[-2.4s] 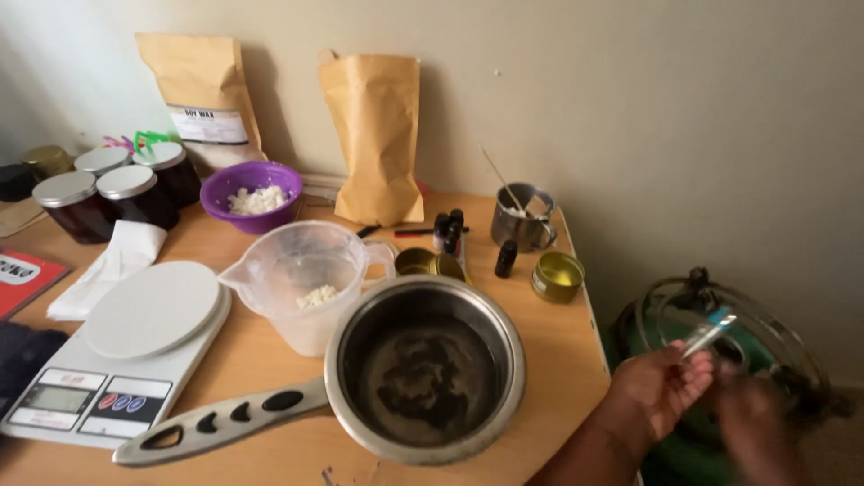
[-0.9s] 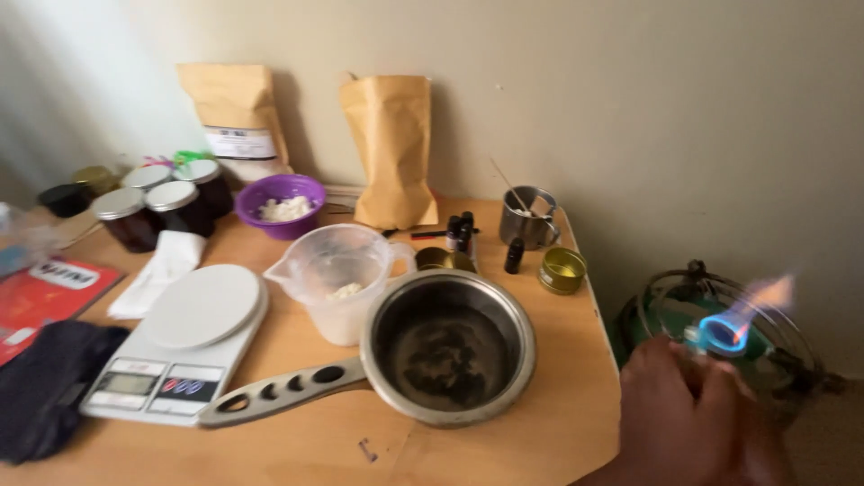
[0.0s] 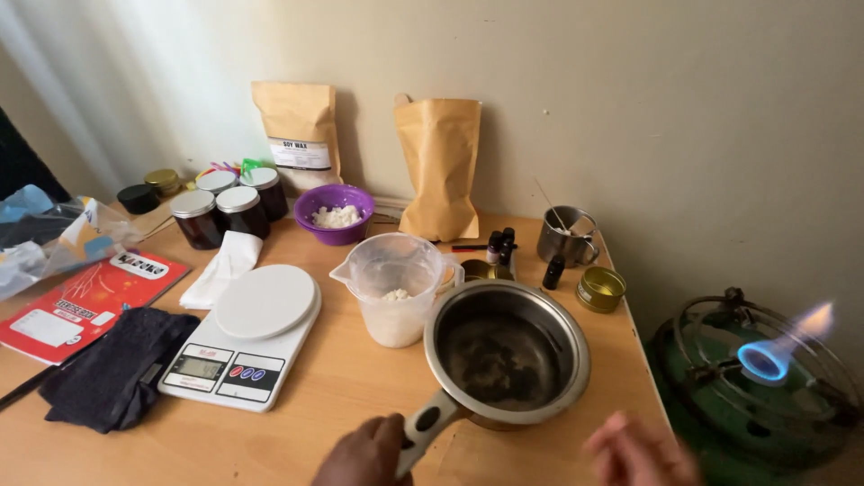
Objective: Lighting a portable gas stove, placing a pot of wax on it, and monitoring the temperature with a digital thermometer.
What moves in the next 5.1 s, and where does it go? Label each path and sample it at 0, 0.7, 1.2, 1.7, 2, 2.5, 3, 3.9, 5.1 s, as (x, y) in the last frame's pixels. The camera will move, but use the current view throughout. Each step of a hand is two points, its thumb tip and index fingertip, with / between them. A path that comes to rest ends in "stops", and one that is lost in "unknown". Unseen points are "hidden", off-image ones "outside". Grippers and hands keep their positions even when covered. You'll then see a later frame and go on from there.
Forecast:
steel saucepan with grey handle: (506, 351) (644, 347) (800, 342) (811, 316) (795, 333) (815, 342) (816, 340) (809, 335) (806, 335)

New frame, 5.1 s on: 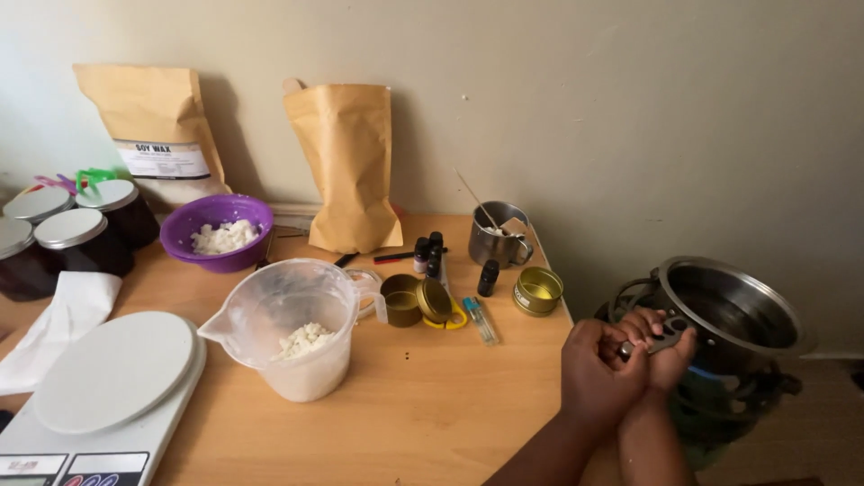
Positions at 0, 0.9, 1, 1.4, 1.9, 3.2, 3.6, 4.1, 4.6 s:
steel saucepan with grey handle: (734, 308) (751, 299) (757, 293) (734, 307) stops
clear plastic measuring jug with wax flakes: (294, 328) (294, 328) (294, 328) (294, 328) (294, 328) (296, 326) (247, 340) (249, 322) (342, 356)
left hand: (638, 346)/(616, 351) (631, 347)/(612, 354) (629, 346)/(610, 354) (629, 345)/(607, 354) (635, 345)/(614, 354) (239, 327)/(229, 348) (175, 349)/(164, 357) (203, 329)/(177, 340) (279, 368)/(263, 369)
right hand: (691, 323)/(664, 318) (661, 314)/(661, 325) (658, 313)/(659, 323) (653, 312)/(652, 334) (661, 315)/(659, 332) (694, 327)/(664, 315) (692, 326)/(664, 315) stops

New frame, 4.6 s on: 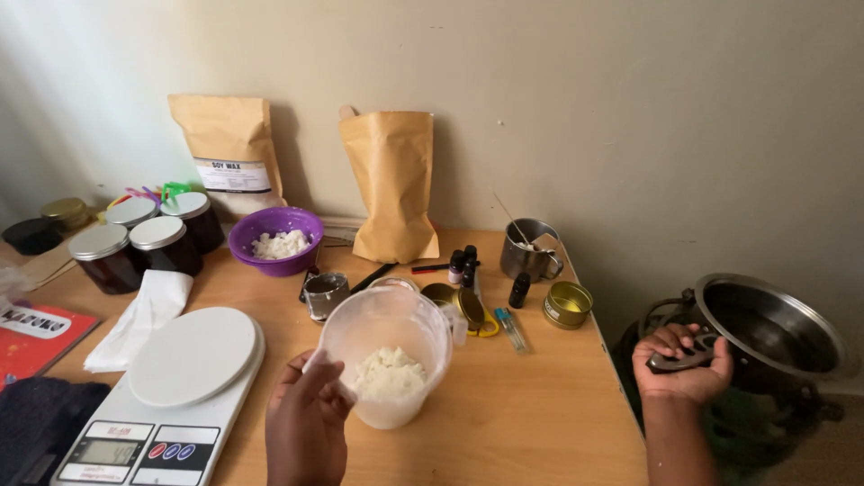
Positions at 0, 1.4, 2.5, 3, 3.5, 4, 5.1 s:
steel saucepan with grey handle: (772, 328) (727, 313) (755, 331) (777, 333) (754, 332) (773, 336) (791, 337)
clear plastic measuring jug with wax flakes: (386, 355) (336, 333) stops
digital probe thermometer: (305, 286) hidden hidden (243, 362) (599, 291) (681, 304) (665, 291)
left hand: (333, 361)/(319, 361) (322, 274)/(324, 273) (267, 319)/(269, 300) (210, 399)/(203, 388) (580, 291)/(576, 296) (683, 293)/(656, 314) (639, 277)/(647, 286)
right hand: (720, 339)/(697, 332) (720, 334)/(695, 325) (713, 344)/(692, 338) (731, 357)/(699, 338) (706, 361)/(683, 341) (693, 361)/(693, 333) (727, 364)/(710, 336)

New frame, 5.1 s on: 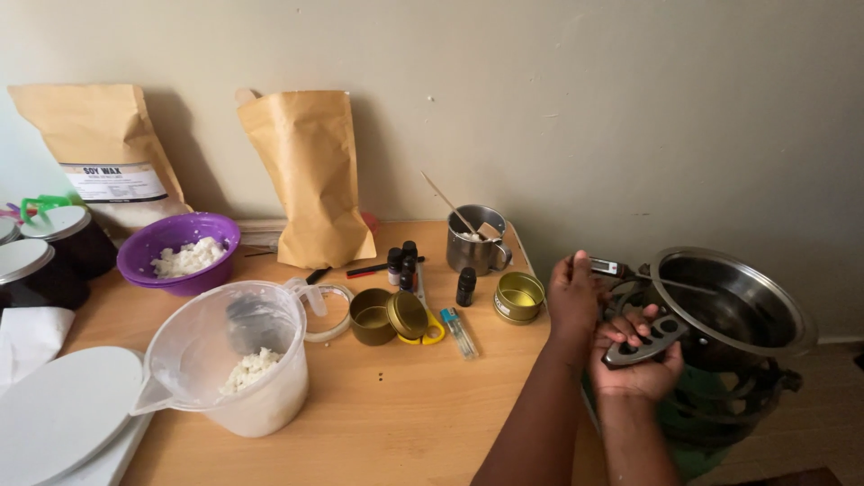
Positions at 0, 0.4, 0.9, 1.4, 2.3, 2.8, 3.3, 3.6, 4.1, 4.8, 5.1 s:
digital probe thermometer: (607, 267) (587, 254) (583, 256) (585, 257) (594, 252) (585, 256) (584, 255) (585, 254) (585, 257) (576, 297) (578, 307)
left hand: (581, 255)/(591, 263) (572, 252)/(570, 255) (593, 258)/(571, 255) (597, 258)/(573, 255) (581, 253)/(583, 245) (597, 257)/(576, 249) (566, 256)/(572, 249) (569, 258)/(572, 246) (560, 257)/(576, 254) (585, 271)/(621, 283) (596, 288)/(623, 306)

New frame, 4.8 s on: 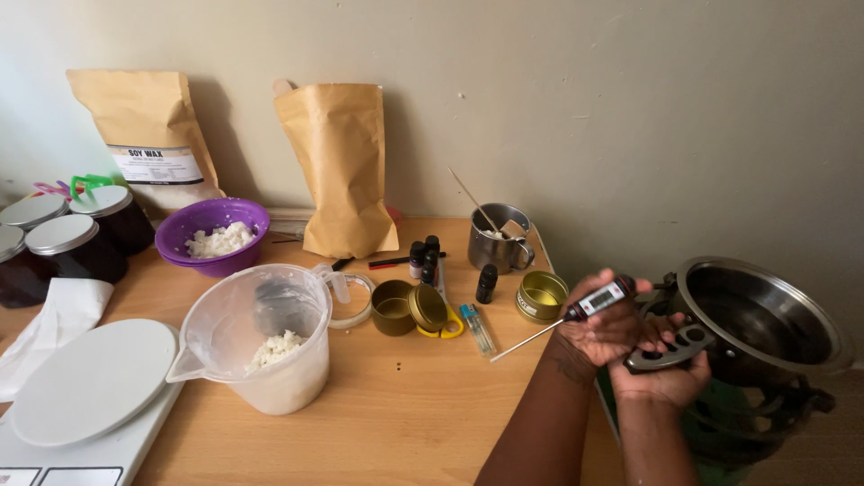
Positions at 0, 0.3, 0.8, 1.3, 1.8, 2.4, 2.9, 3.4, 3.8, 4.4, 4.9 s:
digital probe thermometer: (599, 300) (600, 310) (598, 309) (599, 310) (600, 309) (645, 265) (665, 284) (680, 292) stops
left hand: (609, 274)/(647, 288) (620, 292)/(648, 311) (619, 291)/(641, 311) (620, 291)/(641, 311) (619, 285)/(643, 304) (635, 262)/(621, 255) (663, 285)/(656, 272) (669, 293)/(665, 279) (674, 296)/(671, 281) stops

